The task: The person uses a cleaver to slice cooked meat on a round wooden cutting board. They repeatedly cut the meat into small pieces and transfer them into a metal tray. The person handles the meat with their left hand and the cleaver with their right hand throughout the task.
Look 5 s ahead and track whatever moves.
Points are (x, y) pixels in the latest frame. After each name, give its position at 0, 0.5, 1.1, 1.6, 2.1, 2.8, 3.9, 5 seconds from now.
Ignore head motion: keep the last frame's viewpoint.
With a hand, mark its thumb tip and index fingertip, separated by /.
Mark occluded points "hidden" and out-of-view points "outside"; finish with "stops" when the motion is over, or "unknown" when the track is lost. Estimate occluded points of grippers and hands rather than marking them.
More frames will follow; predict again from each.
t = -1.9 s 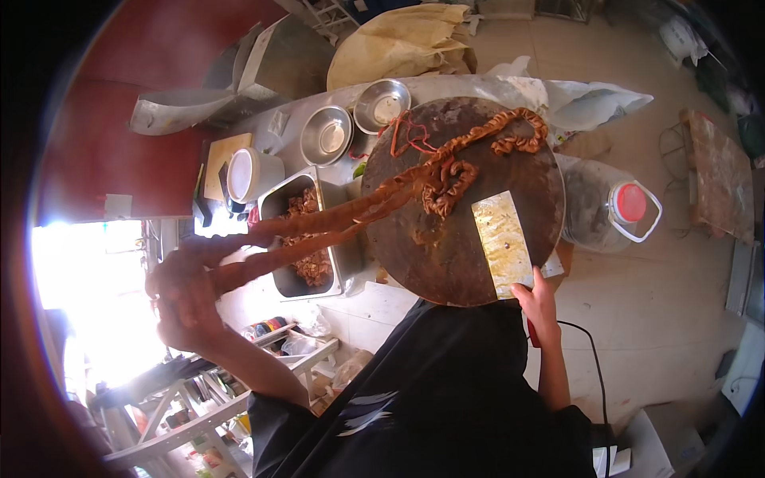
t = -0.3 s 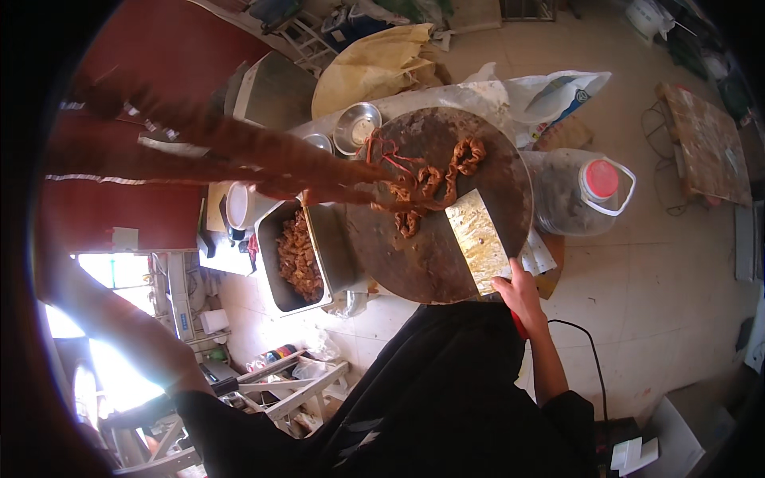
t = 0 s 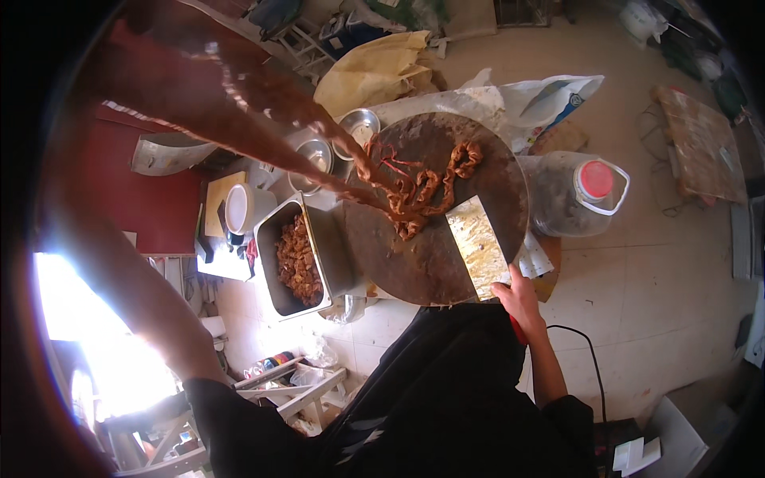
cleaver with red handle: (480, 251) (499, 249) (502, 256) (506, 258) (508, 262) (512, 262) (505, 282) (492, 269)
long strand of cooked intestine: hidden (461, 137) (447, 180) (433, 183) stops
shorter portion of cooked intestine: (412, 209) (412, 209) (412, 209) (403, 190) (400, 194) (386, 210) (313, 230) (392, 253)
right hand: (495, 283)/(503, 271) (510, 284)/(518, 274) (514, 291)/(518, 285) (511, 296)/(516, 284) (506, 298)/(516, 284) (509, 301)/(519, 285) (502, 301)/(510, 287) (488, 304)/(494, 301)

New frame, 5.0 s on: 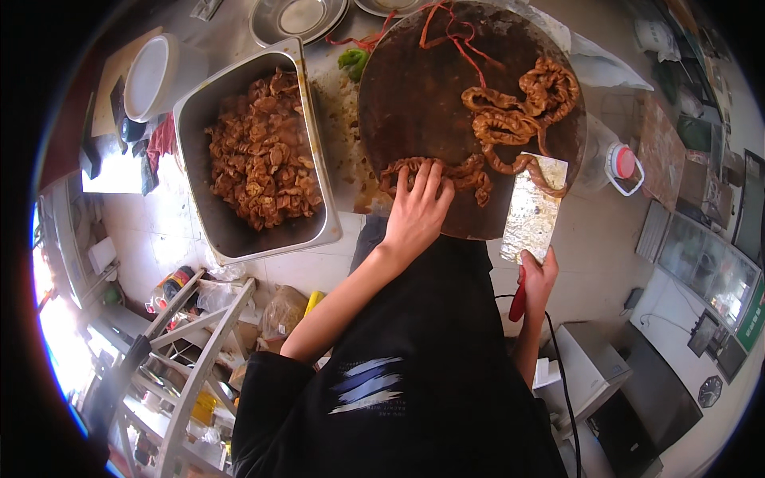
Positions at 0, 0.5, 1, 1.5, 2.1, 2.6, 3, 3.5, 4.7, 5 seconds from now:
cleaver with red handle: (533, 215) (555, 219) (563, 246) (572, 228) (489, 187) (483, 188) (470, 190) (453, 178) (491, 183) (465, 185)
shorter portion of cooked intestine: (440, 176) (434, 175) (428, 176) (427, 175) (403, 174) (399, 175) (396, 175) (392, 173) (429, 175) (423, 176)
left hand: (434, 201)/(442, 182) (408, 195)/(413, 182) (452, 190)/(459, 161) (460, 192)/(462, 164) (458, 187)/(460, 166) (457, 186)/(460, 167) (452, 184)/(458, 167) (442, 184)/(452, 168) (420, 201)/(419, 172) (435, 195)/(434, 160)
right hand: (525, 251)/(529, 248) (550, 256)/(553, 256) (574, 286)/(583, 280) (568, 281)/(578, 281) (493, 243)/(502, 243) (486, 243)/(495, 239) (474, 246)/(484, 243) (462, 246)/(472, 235) (493, 243)/(508, 231) (471, 244)/(484, 234)

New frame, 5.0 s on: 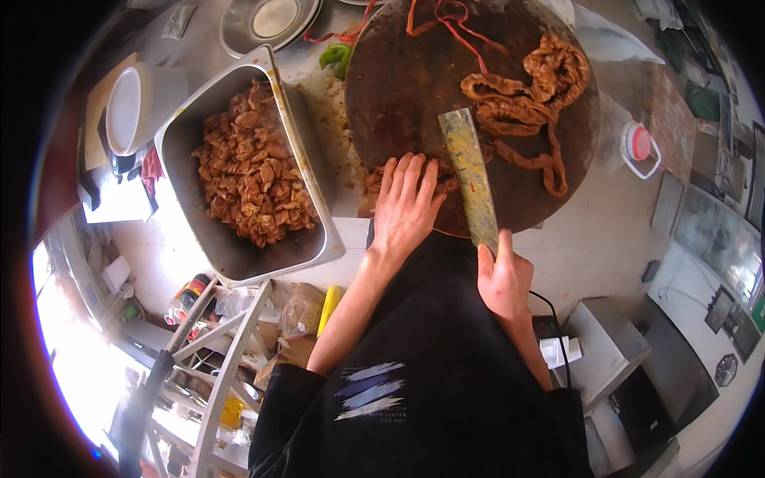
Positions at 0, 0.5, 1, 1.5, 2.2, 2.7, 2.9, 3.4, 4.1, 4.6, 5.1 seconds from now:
cleaver with red handle: (471, 183) (449, 159) (494, 152) (454, 183) (448, 182) (411, 146) (438, 137) (487, 154) (449, 173) (440, 174) (435, 155)
shorter portion of cooked intestine: (424, 177) (438, 174) (437, 175) (429, 177) (432, 178) (447, 167) (435, 167) (437, 167) (426, 173) stops
left hand: (439, 196)/(434, 160) (433, 189)/(433, 161) (425, 201)/(424, 169) (418, 198)/(420, 170) (418, 194)/(421, 171) (413, 189)/(418, 170) (414, 186)/(422, 169) (429, 182)/(434, 157) (413, 191)/(412, 164) (408, 189)/(412, 166) (402, 189)/(405, 167)
right hand: (482, 246)/(494, 236) (462, 218)/(471, 210) (493, 217)/(508, 210) (463, 248)/(478, 238) (459, 248)/(473, 236) (437, 222)/(446, 208) (457, 205)/(470, 193) (496, 218)/(513, 203) (468, 235)/(480, 229) (458, 231)/(468, 216) (458, 213)/(472, 195)

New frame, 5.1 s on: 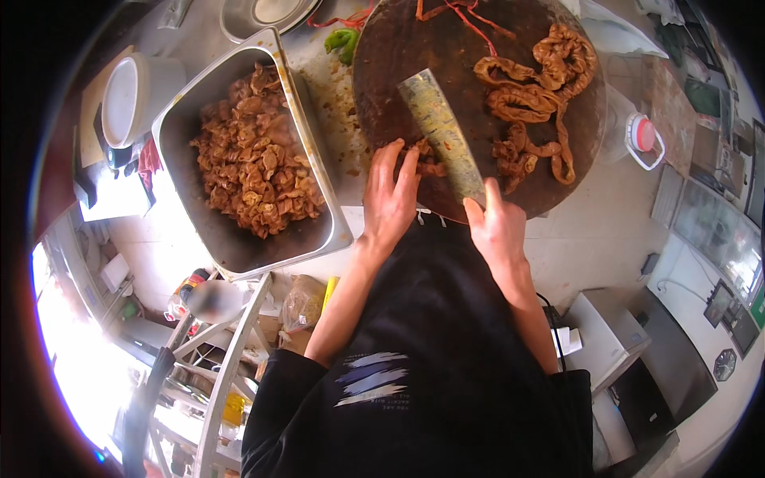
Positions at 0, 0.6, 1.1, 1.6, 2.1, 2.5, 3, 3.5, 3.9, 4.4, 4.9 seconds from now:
cleaver with red handle: (446, 141) (511, 149) (517, 149) (545, 158) (540, 153) (536, 150) (460, 158) (457, 148) (446, 147) (485, 119) (520, 129)
shorter portion of cooked intestine: (433, 160) (428, 157) (439, 146) (472, 154) (448, 136) (443, 140) (450, 153) (456, 154) (459, 146) (436, 136) (463, 138)
left hand: (411, 176)/(416, 152) (402, 186)/(408, 157) (435, 178)/(427, 163) (460, 175)/(467, 161) (421, 162)/(418, 149) (415, 167)/(413, 152) (408, 189)/(411, 155) (406, 187)/(409, 154) (406, 183)/(409, 153) (423, 167)/(419, 133) (444, 150)/(439, 125)
right hand: (468, 201)/(483, 183) (513, 208)/(529, 198) (525, 203)/(539, 188) (546, 210)/(556, 199) (541, 209)/(550, 200) (535, 209)/(549, 198) (492, 207)/(504, 205) (500, 191)/(512, 192) (486, 190)/(491, 182) (497, 182)/(508, 166) (522, 189)/(532, 181)

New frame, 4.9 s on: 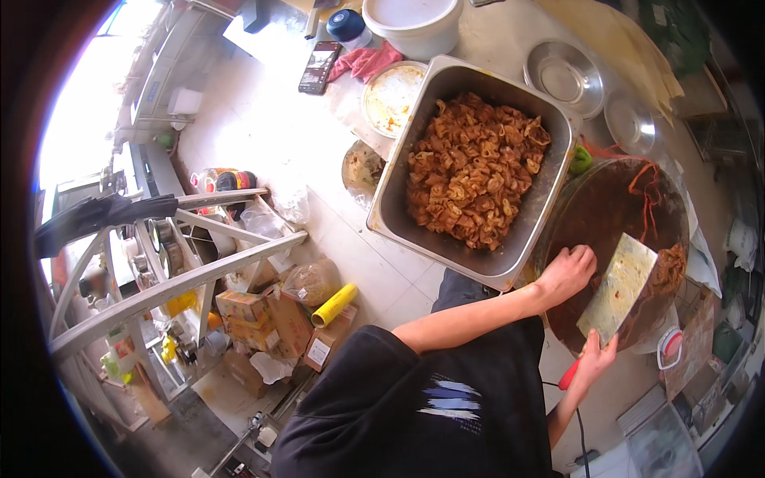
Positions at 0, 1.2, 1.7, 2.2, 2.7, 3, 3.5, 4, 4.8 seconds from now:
cleaver with red handle: (617, 292) (597, 280) (588, 280) (586, 275) (579, 264) (581, 261) (591, 278) (568, 281) (592, 292)
shorter portion of cooked intestine: (593, 275) (584, 273) (599, 291) (598, 288) (597, 287) (596, 286) (595, 286) (598, 284) (581, 268)
left hand: (576, 274)/(585, 256) (560, 273)/(581, 253) (557, 277)/(579, 265) (553, 273)/(570, 263) (551, 273)/(568, 263) (554, 271)/(569, 261) (554, 268)/(569, 257) stops
right hand: (593, 331)/(600, 329) (581, 331)/(591, 333) (571, 325)/(583, 324) (569, 323)/(576, 327) (562, 314)/(573, 308) (564, 309)/(576, 305) (575, 328)/(583, 332) (558, 330)/(566, 330) (573, 334)/(582, 332)

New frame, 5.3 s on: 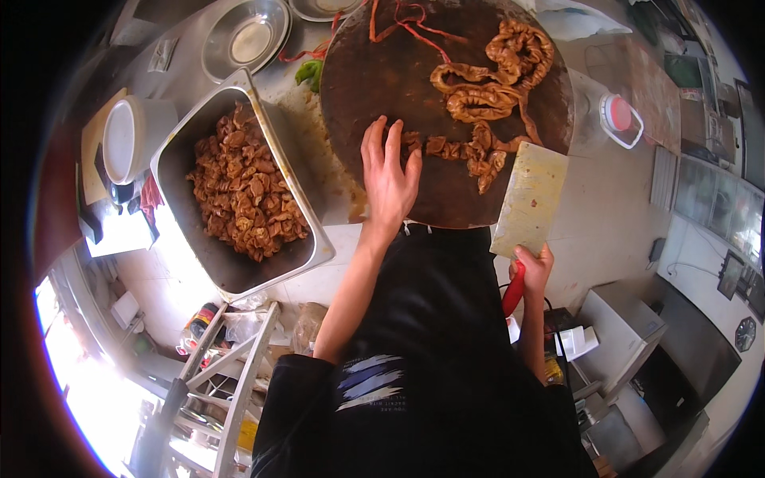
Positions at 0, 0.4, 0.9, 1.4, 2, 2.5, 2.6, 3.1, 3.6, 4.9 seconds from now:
cleaver with red handle: (528, 204) (525, 215) (505, 205) (492, 200) (444, 174) (235, 223) (226, 226) (407, 127) (572, 189) (483, 131)
long strand of cooked intestine: (500, 79) (500, 79) (500, 79) (500, 79) (500, 79) (500, 79) (500, 79) (500, 79) (504, 80) (487, 106)
shorter portion of cooked intestine: (454, 149) (470, 153) (484, 155) (492, 163) (439, 147) (221, 229) (223, 234) hidden hidden hidden
left hand: (412, 151)/(400, 122) (440, 154)/(436, 127) (472, 162)/(472, 133) (486, 175)/(487, 147) (427, 159)/(419, 126) (200, 234)/(191, 210) (195, 240)/(190, 220) (255, 202)/(252, 181) (469, 120)/(479, 91) (398, 173)/(386, 166)
right hand: (519, 244)/(522, 237) (515, 258)/(517, 250) (497, 245)/(497, 238) (483, 241)/(483, 232) (444, 241)/(448, 217) (300, 265)/(296, 249) (294, 264)/(290, 248) (444, 215)/(457, 206) (558, 233)/(558, 230) (516, 187)/(517, 172)

